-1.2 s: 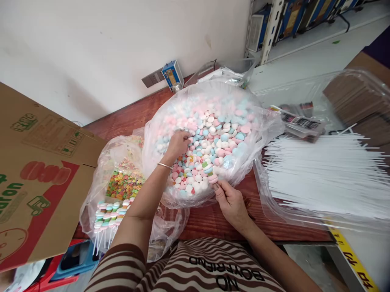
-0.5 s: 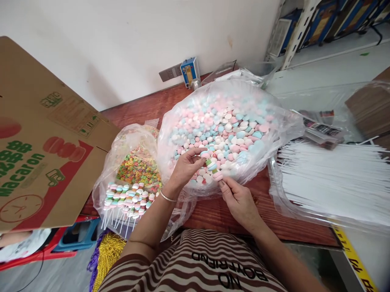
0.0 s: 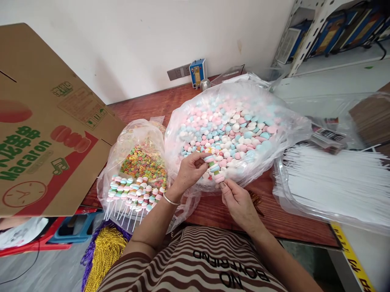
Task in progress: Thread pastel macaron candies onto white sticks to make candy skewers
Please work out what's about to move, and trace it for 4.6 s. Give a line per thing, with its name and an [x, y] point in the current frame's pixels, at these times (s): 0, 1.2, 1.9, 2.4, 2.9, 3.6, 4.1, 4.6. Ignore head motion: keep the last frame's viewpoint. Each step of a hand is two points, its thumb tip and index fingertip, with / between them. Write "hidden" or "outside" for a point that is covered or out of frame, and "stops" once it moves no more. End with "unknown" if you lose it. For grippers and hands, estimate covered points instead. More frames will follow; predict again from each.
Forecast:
pastel candy skewer: [216, 172] [203, 170] [203, 176] [135, 184] hidden hidden hidden hidden
white stick: hidden hidden hidden hidden hidden [279, 176] [217, 185] [235, 182]
pale pastel macaron candy: [210, 159] [197, 160] [196, 166] [137, 176] hidden hidden hidden hidden
left hand: [212, 164]/[212, 157] [199, 157]/[200, 155] [195, 164]/[199, 161] [132, 175]/[140, 168] unknown
right hand: [220, 183]/[222, 197] [214, 190]/[211, 188] [211, 195]/[209, 193] [193, 207]/[192, 207] [333, 182]/[326, 180] [300, 183]/[284, 170] [224, 189]/[217, 178] [237, 190]/[231, 179]

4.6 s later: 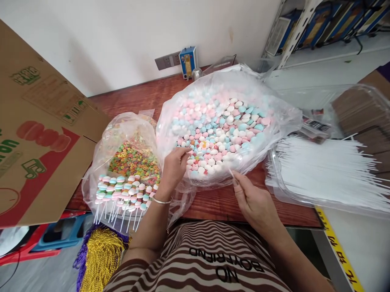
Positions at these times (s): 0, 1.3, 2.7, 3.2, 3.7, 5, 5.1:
white stick: [232, 174] [237, 173] [214, 161] [214, 164] [215, 166] [190, 186] [189, 186]
white macaron candy: hidden hidden [206, 151] [205, 152] [208, 156] [185, 178] [184, 179]
left hand: [190, 155]/[194, 151] [198, 150]/[202, 148] [211, 155]/[208, 147] [209, 157]/[205, 150] [208, 161]/[210, 154] [150, 165]/[153, 163] [150, 165]/[152, 163]
right hand: [234, 182]/[228, 172] [239, 180]/[233, 172] [222, 175]/[212, 161] [222, 178]/[212, 165] [221, 177]/[213, 165] [194, 193]/[188, 187] [192, 194]/[187, 187]

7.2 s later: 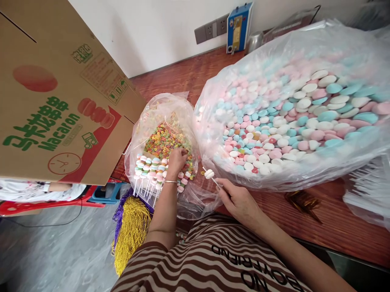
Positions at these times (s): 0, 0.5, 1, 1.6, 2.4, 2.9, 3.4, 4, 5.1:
white stick: [214, 181] [212, 179] [218, 180] [229, 186] [295, 169] [288, 168] [281, 167] [279, 168] [286, 157]
white macaron candy: [209, 174] [207, 171] [213, 172] [226, 179] [292, 161] [284, 161] [278, 161] [276, 160] [285, 147]
small yellow-green candy ring: hidden [198, 161] [206, 163] [234, 160] [287, 154] [280, 154] [274, 154] [272, 154] [284, 138]
left hand: [185, 156]/[188, 156] [200, 163]/[196, 159] [208, 164]/[205, 159] [223, 168]/[231, 170] [227, 132]/[233, 133] [238, 121]/[234, 117] [223, 127]/[224, 124] [219, 125]/[222, 125] [259, 144]/[251, 136]
right hand: [219, 189]/[212, 183] [217, 186]/[208, 176] [224, 188]/[215, 179] [235, 195]/[228, 194] [292, 171]/[287, 175] [287, 170]/[280, 173] [280, 170]/[274, 171] [279, 171]/[274, 172] [275, 159]/[267, 160]

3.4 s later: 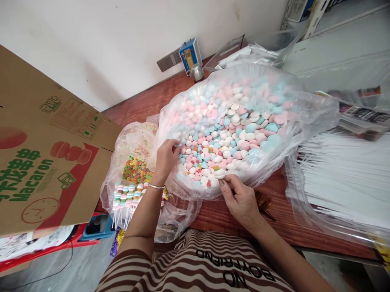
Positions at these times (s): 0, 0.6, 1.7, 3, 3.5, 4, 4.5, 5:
white stick: [223, 179] [222, 180] [222, 171] [215, 188] [213, 185] [215, 180] [217, 180] [186, 203]
white macaron candy: [220, 174] [219, 174] [219, 162] [212, 182] [211, 180] [212, 175] [213, 175] [183, 199]
blue and pink macaron candy: hidden hidden [198, 161] [200, 164] [205, 167] [194, 174] [184, 182] [174, 189]
small yellow-green candy ring: [216, 168] [215, 169] [217, 155] [208, 177] [208, 174] [198, 181] [188, 188] [178, 194]
left hand: [180, 148]/[181, 146] [178, 147]/[181, 146] [199, 164]/[197, 156] [202, 168]/[201, 160] [205, 173]/[207, 165] [191, 164]/[192, 152] [190, 155]/[195, 152] [159, 178]/[162, 173]
right hand: [222, 182]/[220, 183] [221, 183]/[220, 184] [212, 175]/[211, 175] [214, 190]/[220, 203] [213, 187]/[218, 201] [212, 182]/[221, 196] [216, 185]/[215, 191] [187, 210]/[186, 215]

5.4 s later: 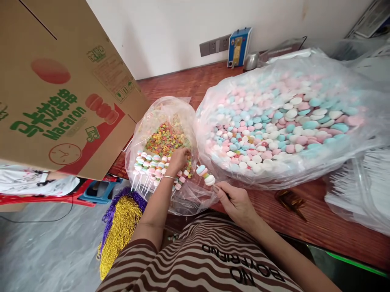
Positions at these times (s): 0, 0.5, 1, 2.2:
white stick: [213, 185] [214, 184] [210, 182] [205, 181]
white macaron candy: [210, 180] [211, 180] [207, 178] [202, 177]
small orange candy ring: hidden [175, 157] [177, 157] [192, 175]
left hand: [185, 157]/[190, 155] [175, 150]/[174, 149] [176, 153]/[175, 149] [194, 163]/[197, 156]
right hand: [216, 190]/[215, 198] [217, 189]/[216, 196] [212, 186]/[212, 194] [205, 184]/[204, 189]

